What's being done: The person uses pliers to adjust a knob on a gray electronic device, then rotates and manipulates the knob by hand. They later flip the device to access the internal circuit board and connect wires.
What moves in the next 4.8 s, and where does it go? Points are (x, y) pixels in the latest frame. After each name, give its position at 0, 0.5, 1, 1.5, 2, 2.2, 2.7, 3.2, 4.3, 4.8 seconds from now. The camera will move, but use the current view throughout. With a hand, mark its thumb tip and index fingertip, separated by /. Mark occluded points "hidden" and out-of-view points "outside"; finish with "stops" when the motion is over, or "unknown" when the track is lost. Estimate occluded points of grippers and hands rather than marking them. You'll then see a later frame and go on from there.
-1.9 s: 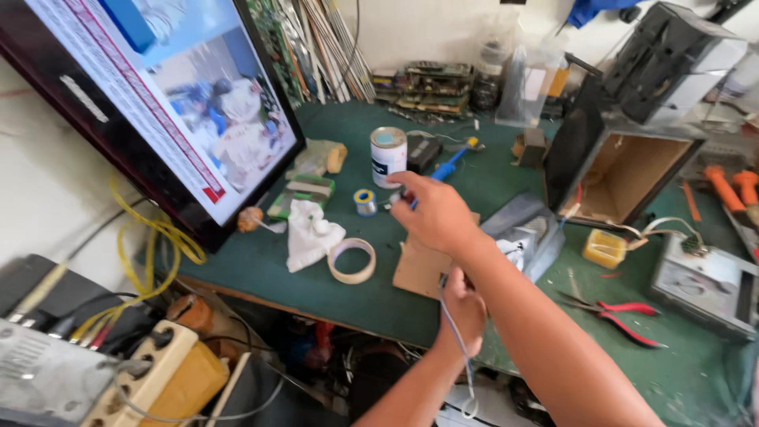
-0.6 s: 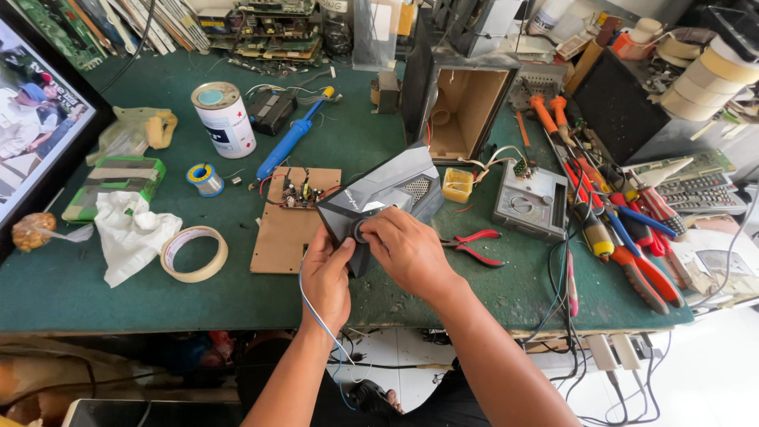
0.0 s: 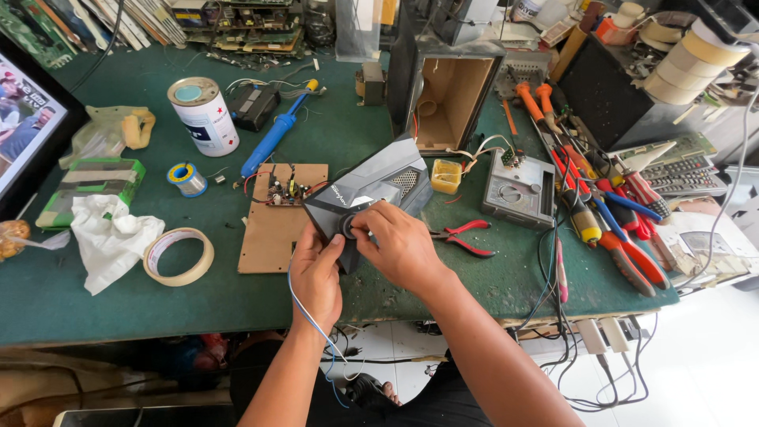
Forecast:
large round silver knob: (388, 220) (419, 216) (404, 215) (397, 211) (389, 206) (386, 205) (377, 225) (373, 229) stops
left hand: (341, 233)/(328, 205) (342, 232)/(325, 203) (347, 234)/(331, 204) (342, 236)/(332, 205) (337, 235)/(327, 205) (338, 233)/(328, 201) (346, 233)/(331, 205) (346, 234)/(330, 205) (360, 247)/(344, 220) (364, 252)/(352, 228)
right hand: (356, 226)/(359, 228) (397, 211)/(399, 205) (388, 209)/(387, 206) (388, 204)/(393, 205) (398, 215)/(391, 193) (396, 211)/(385, 208) (367, 238)/(388, 210) (364, 240)/(383, 211) (373, 248)/(386, 224) (371, 247)/(381, 225)

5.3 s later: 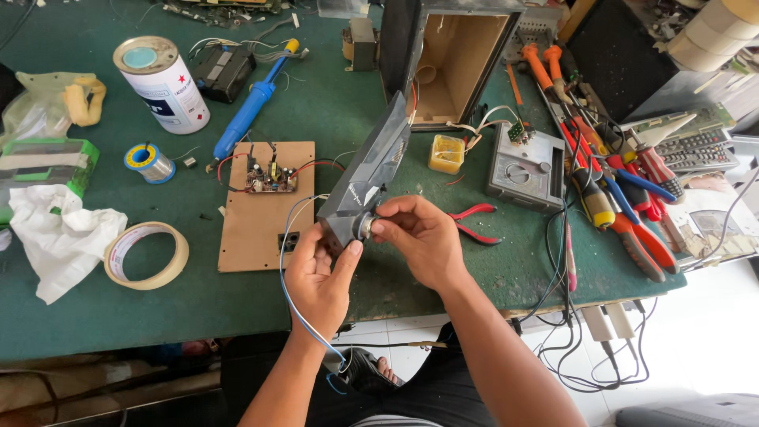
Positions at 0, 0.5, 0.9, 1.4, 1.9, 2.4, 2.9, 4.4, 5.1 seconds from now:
right hand: (375, 227)/(383, 212) (365, 245)/(375, 214) (361, 240)/(369, 222) (367, 236)/(367, 223) (364, 235)/(375, 222) (367, 235)/(378, 226) (363, 237)/(376, 216) stops

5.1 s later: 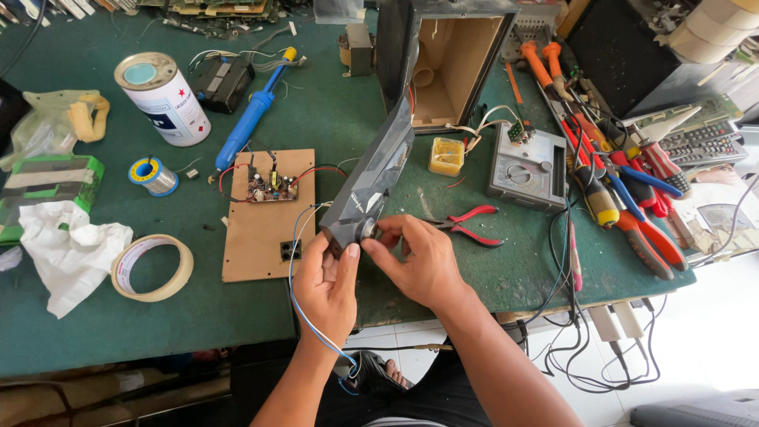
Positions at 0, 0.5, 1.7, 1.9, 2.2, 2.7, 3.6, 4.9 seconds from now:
right hand: (367, 241)/(379, 223) (369, 239)/(379, 224) (370, 242)/(385, 214) (367, 240)/(375, 223) (370, 242)/(371, 227) (368, 246)/(378, 220) (365, 242)/(380, 217) (398, 219)/(405, 204)

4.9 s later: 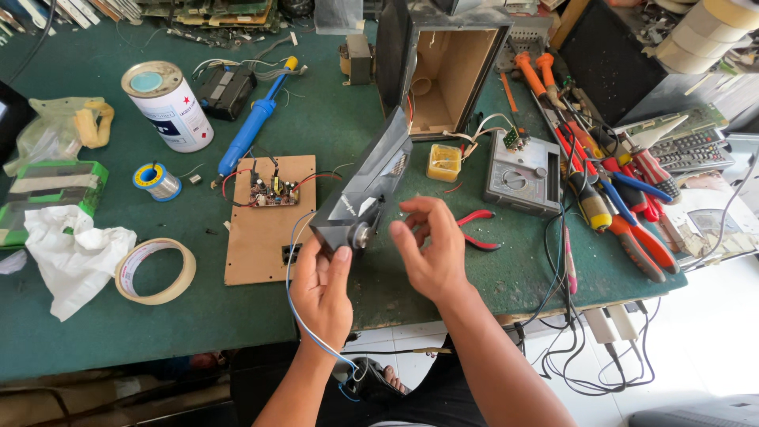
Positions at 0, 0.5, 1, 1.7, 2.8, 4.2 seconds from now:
gray speaker front panel with wires: (366, 186) (361, 210) (370, 231) (367, 223) (372, 221) (360, 213)
large round silver knob: (359, 236) (335, 251) (354, 269) (345, 260) (345, 255) (351, 261)
small silver knob: (194, 179) (194, 179) (194, 179) hidden (364, 191) (386, 215)
left hand: (344, 251)/(334, 226) (307, 252)/(297, 224) (294, 364)/(293, 360) (182, 163)/(182, 173) (373, 206)/(367, 191) (334, 221)/(325, 196)
right hand: (398, 223)/(405, 208) (411, 187)/(438, 142) (400, 191)/(408, 159) (397, 193)/(411, 152) (365, 224)/(378, 194) (386, 225)/(389, 212)

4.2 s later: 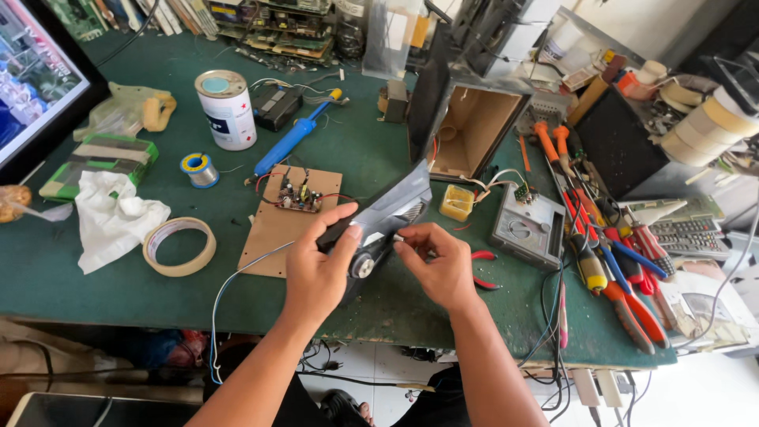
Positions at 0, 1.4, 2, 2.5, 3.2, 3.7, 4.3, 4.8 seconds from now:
gray speaker front panel with wires: (379, 225) (383, 220) (385, 220) (387, 219) (389, 217) (391, 219) stops
large round silver knob: (363, 267) (366, 267) (366, 267) (373, 269) (378, 269) (381, 271) hidden hidden
left hand: (355, 228)/(351, 205) (363, 236)/(368, 209) (362, 232)/(367, 206) (368, 240)/(373, 214) (371, 238)/(374, 210) (376, 242)/(378, 213) (388, 251)/(386, 222) (385, 247)/(383, 218)
right hand: (397, 246)/(402, 234) (394, 249)/(401, 238) (402, 243)/(402, 236) (400, 243)/(404, 241) (398, 246)/(402, 238) (397, 250)/(404, 242) (411, 239)/(403, 254) (402, 249)/(407, 240)

